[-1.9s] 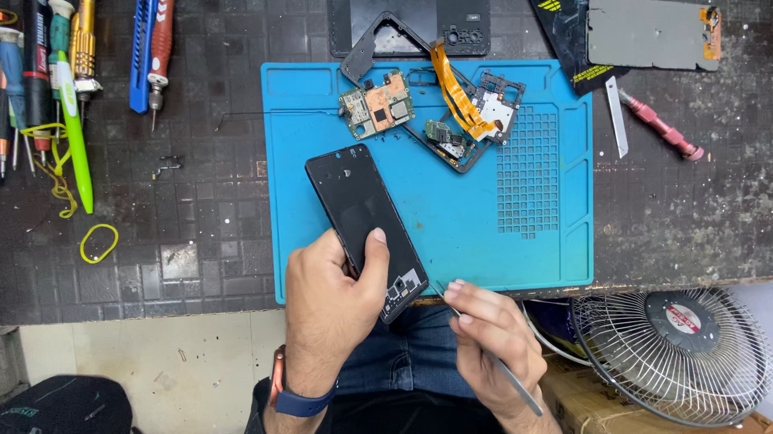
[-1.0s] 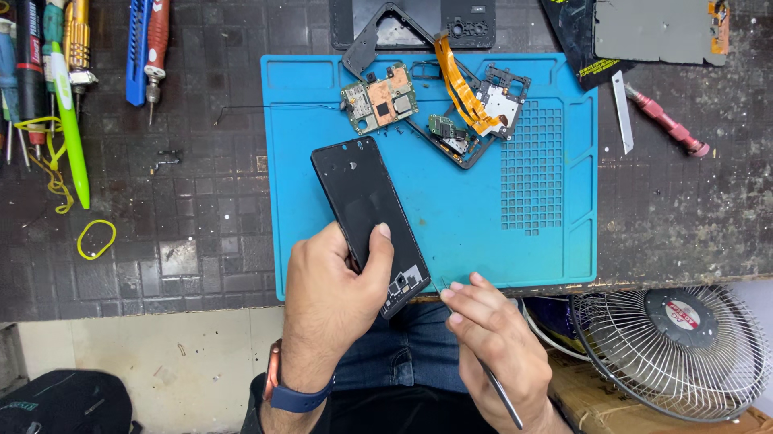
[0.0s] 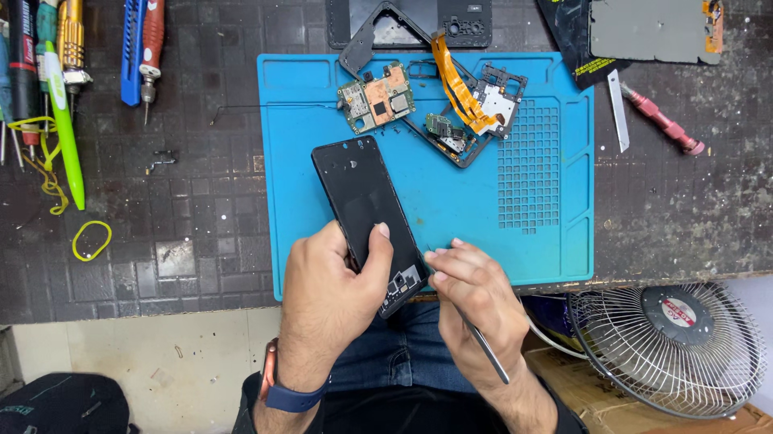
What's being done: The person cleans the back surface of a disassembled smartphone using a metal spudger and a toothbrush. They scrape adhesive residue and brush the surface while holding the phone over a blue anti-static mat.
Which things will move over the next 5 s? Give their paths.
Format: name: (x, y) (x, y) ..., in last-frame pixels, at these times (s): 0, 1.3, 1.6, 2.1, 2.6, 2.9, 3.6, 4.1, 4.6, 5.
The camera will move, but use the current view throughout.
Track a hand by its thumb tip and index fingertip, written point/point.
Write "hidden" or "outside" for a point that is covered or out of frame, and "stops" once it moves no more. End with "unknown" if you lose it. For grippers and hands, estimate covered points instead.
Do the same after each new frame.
metal tweezers (spudger): (466, 321) (470, 265) (478, 269) (471, 264) (477, 294) (472, 296) (472, 296) (460, 302) stops
right hand: (433, 276)/(440, 274) (427, 241)/(435, 237) (429, 247)/(435, 241) (422, 236)/(431, 235) (433, 265)/(453, 260) (432, 267)/(455, 265) (429, 263)/(454, 262) (423, 264)/(437, 261) (430, 263)/(443, 263) (432, 270)/(439, 266)

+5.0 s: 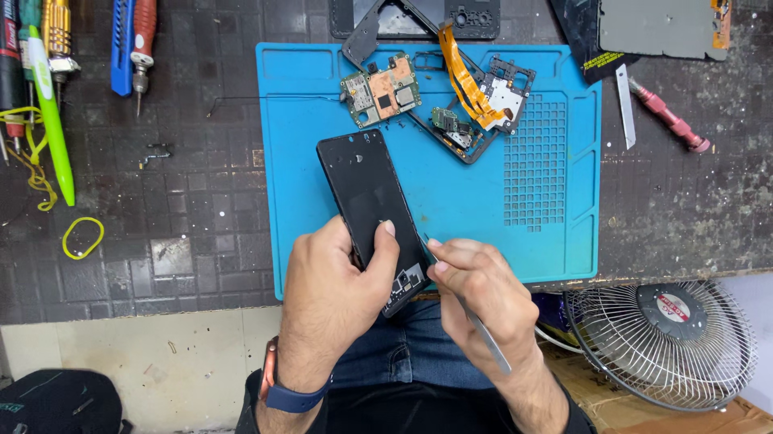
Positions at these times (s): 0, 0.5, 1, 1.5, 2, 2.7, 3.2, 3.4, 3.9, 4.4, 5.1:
black smartphone frame: (374, 223) (374, 223) (376, 223) (374, 224) (374, 223) (373, 224) (366, 227) (369, 244) (396, 286) stops
metal tweezers (spudger): (465, 305) (468, 304) (447, 253) (437, 207) (446, 217) (435, 185) (461, 271) (465, 300) (536, 295) (476, 304) (476, 291)
left hand: (390, 223)/(375, 251) (390, 222)/(378, 245) (389, 223)/(376, 248) (388, 223)/(375, 251) (388, 223)/(377, 248) (386, 223)/(375, 248) (380, 231)/(307, 169) (377, 244)/(283, 152) (396, 235)/(355, 195) stops
right hand: (433, 270)/(441, 266) (431, 267)/(441, 265) (416, 221)/(426, 221) (403, 179)/(413, 178) (415, 206)/(421, 201) (396, 177)/(404, 170) (419, 245)/(425, 237) (421, 264)/(431, 261) (476, 265)/(489, 251) (432, 266)/(444, 260) (436, 256)/(445, 250)

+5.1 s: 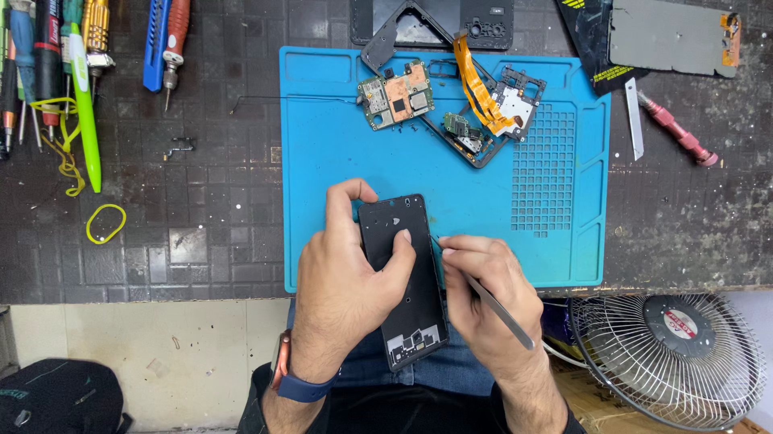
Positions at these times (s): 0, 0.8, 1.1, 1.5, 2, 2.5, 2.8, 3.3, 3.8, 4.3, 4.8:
metal tweezers (spudger): (482, 293) (487, 219) (481, 224) (484, 235) (497, 245) (524, 227) (444, 220) (434, 222) (448, 209) (518, 221) (525, 231)
right hand: (443, 258)/(452, 251) (448, 222)/(450, 213) (445, 238)/(449, 227) (444, 242)/(448, 230) (445, 241)/(453, 232) (465, 245)/(471, 236) (453, 244)/(457, 229) (431, 241)/(449, 239) (453, 225)/(458, 229) (550, 237)/(504, 256) (579, 249)/(514, 265)

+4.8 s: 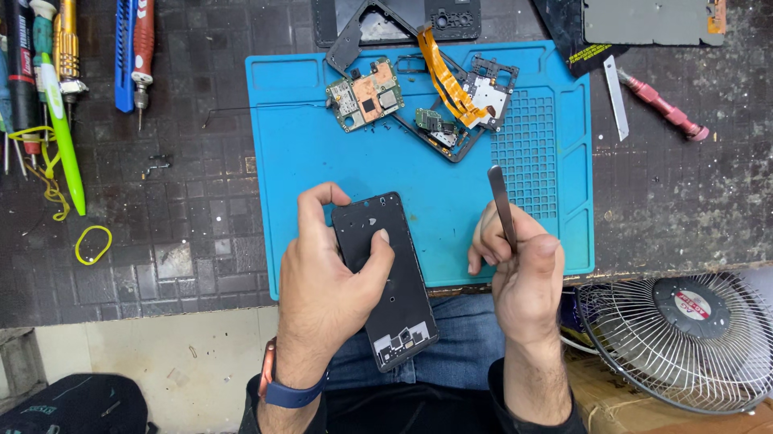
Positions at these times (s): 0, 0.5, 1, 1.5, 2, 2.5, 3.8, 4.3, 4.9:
metal tweezers (spudger): (507, 227) (506, 235) (522, 214) (549, 251) (488, 269) (472, 287) (468, 338) (457, 327) (455, 311)
right hand: (559, 244)/(502, 260) (589, 259)/(508, 267) (547, 225)/(503, 255) (486, 225)/(479, 219) (439, 246)/(458, 237) (428, 255)/(448, 252) (433, 295)/(449, 294) (428, 287)/(437, 285) (427, 270)/(438, 270)

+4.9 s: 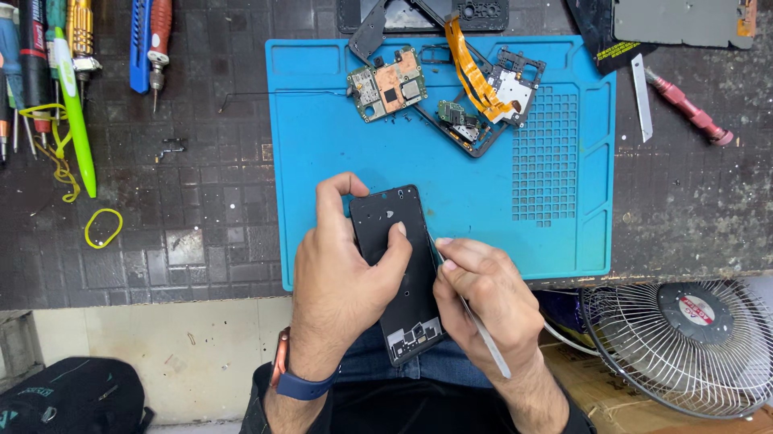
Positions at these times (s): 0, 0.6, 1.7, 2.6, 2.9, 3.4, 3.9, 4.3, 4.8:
metal tweezers (spudger): (469, 310) (470, 306) (486, 310) (472, 316) (459, 317) (456, 316) (460, 314) (468, 296) (467, 281)
right hand: (441, 267)/(453, 267) (440, 264)/(450, 269) (449, 267)/(468, 271) (445, 267)/(457, 278) (436, 266)/(447, 275) (432, 264)/(443, 272) (436, 261)/(445, 268) (437, 250)/(450, 260) (437, 243)/(452, 251)

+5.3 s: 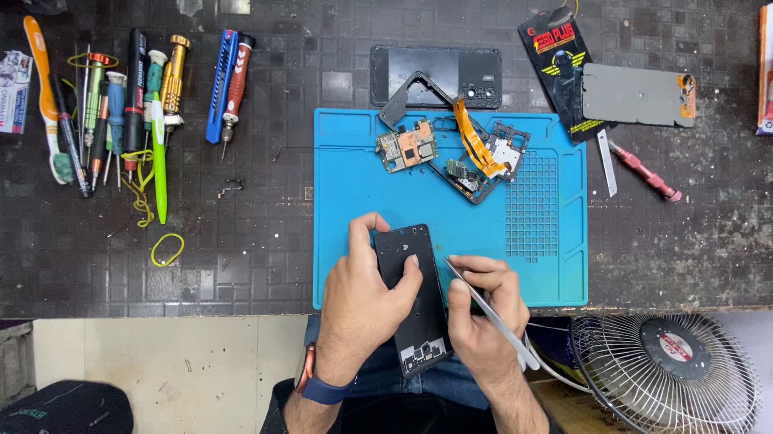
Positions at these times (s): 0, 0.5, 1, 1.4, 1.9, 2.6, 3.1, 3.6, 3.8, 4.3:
black smartphone frame: (413, 300) (411, 298) (411, 302) (406, 296) (366, 235) (392, 255) stops
metal tweezers (spudger): (492, 313) (449, 269) (458, 273) (489, 282) (568, 288) (511, 319) (511, 317) (511, 320) (503, 316) (498, 315)
left hand: (412, 264)/(380, 230) (410, 260)/(380, 223) (411, 261)/(379, 226) (396, 253)/(367, 224) (357, 252)/(337, 226) (375, 270)/(360, 223) stops
right hand: (455, 276)/(469, 276) (427, 254)/(437, 256) (436, 253)/(443, 262) (484, 287)/(482, 278) (541, 284)/(531, 280) (485, 297)/(501, 296) (485, 296)/(503, 294) (483, 295)/(501, 294) (480, 295)/(494, 296) (477, 292)/(492, 295)

